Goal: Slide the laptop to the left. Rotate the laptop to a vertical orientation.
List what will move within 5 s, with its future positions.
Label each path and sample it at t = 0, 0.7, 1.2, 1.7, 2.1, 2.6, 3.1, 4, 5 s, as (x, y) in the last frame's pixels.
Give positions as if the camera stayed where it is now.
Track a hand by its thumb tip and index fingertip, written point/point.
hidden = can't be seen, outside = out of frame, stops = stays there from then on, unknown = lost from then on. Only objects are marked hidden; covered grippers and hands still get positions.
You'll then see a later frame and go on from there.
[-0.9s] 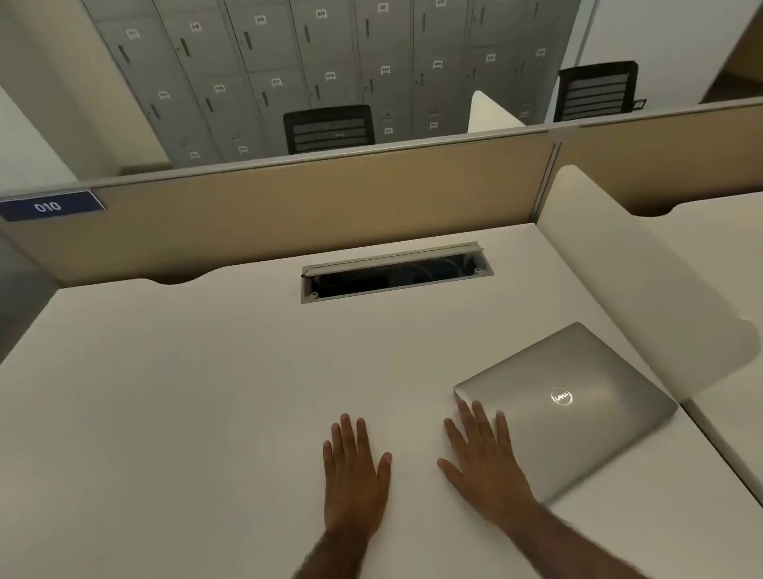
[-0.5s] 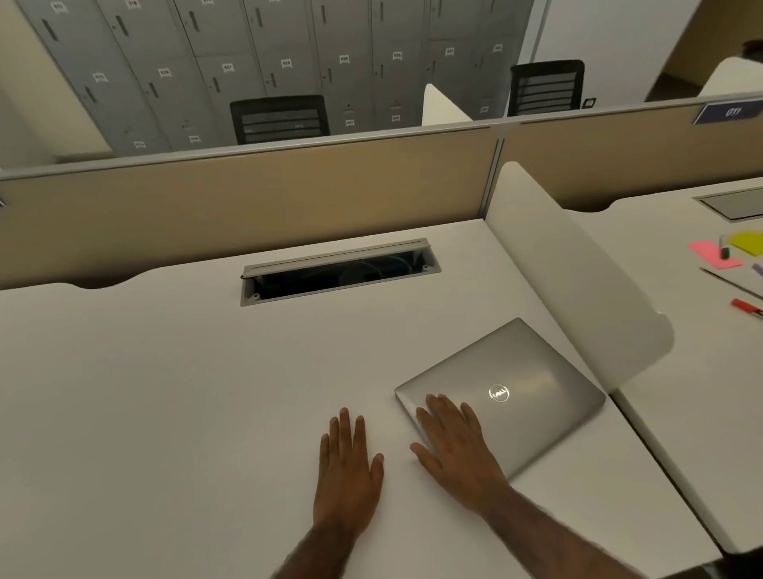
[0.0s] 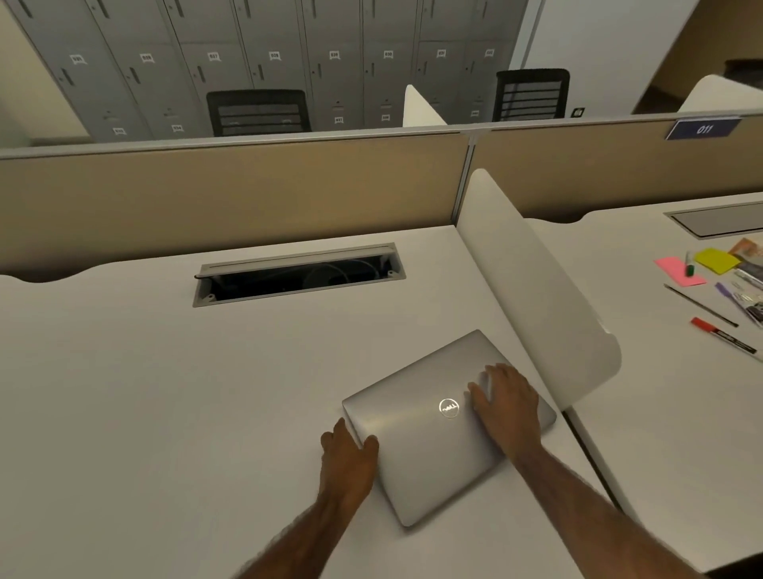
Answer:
silver Dell laptop: (448, 411) (447, 410) (401, 409) (254, 410) (202, 416) (208, 411) (190, 410) (203, 411) (194, 406)
left hand: (371, 437)/(350, 422) (378, 446)/(350, 430) (325, 444)/(307, 418) (172, 446)/(150, 432) (117, 444)/(101, 434) (126, 442)/(112, 432) (157, 398)/(156, 373) (218, 372)/(215, 355) (164, 406)/(151, 397)
right hand: (471, 393)/(487, 382) (477, 372)/(503, 371) (438, 370)/(470, 366) (303, 364)/(344, 359) (261, 375)/(301, 372) (267, 376)/(305, 369) (249, 442)/(259, 460) (210, 433)/(247, 432) (232, 405)/(252, 375)

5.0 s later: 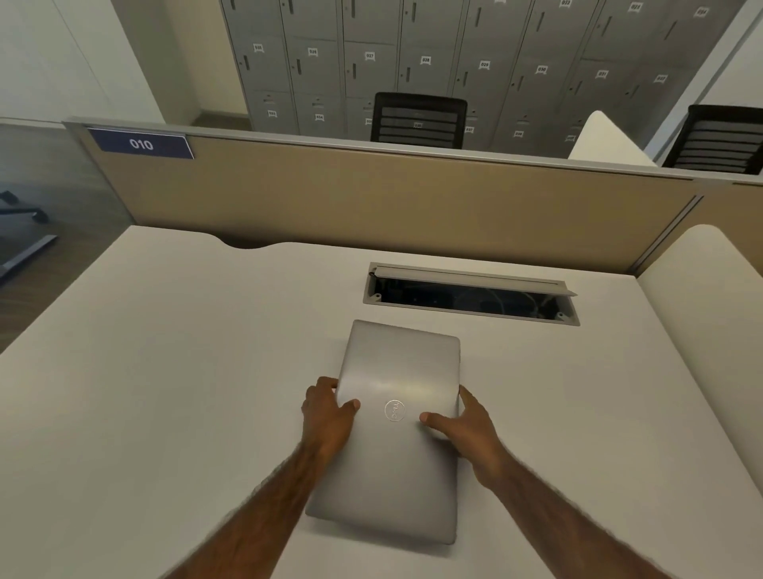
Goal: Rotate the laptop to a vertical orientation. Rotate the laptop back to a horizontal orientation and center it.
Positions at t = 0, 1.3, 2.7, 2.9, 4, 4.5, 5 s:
silver Dell laptop: (393, 415) (393, 420) (395, 430) (397, 431) (398, 432) (412, 422) (424, 407)
left hand: (355, 402)/(340, 387) (348, 406)/(337, 401) (385, 485)/(356, 485) (391, 485)/(361, 488) (347, 386)/(331, 381) (347, 396)/(334, 384) (356, 399)/(342, 385)
right hand: (421, 423)/(437, 395) (422, 426)/(437, 413) (394, 392)/(403, 373) (397, 391)/(409, 371) (455, 470)/(483, 459) (466, 439)/(493, 425) (479, 409)/(499, 393)

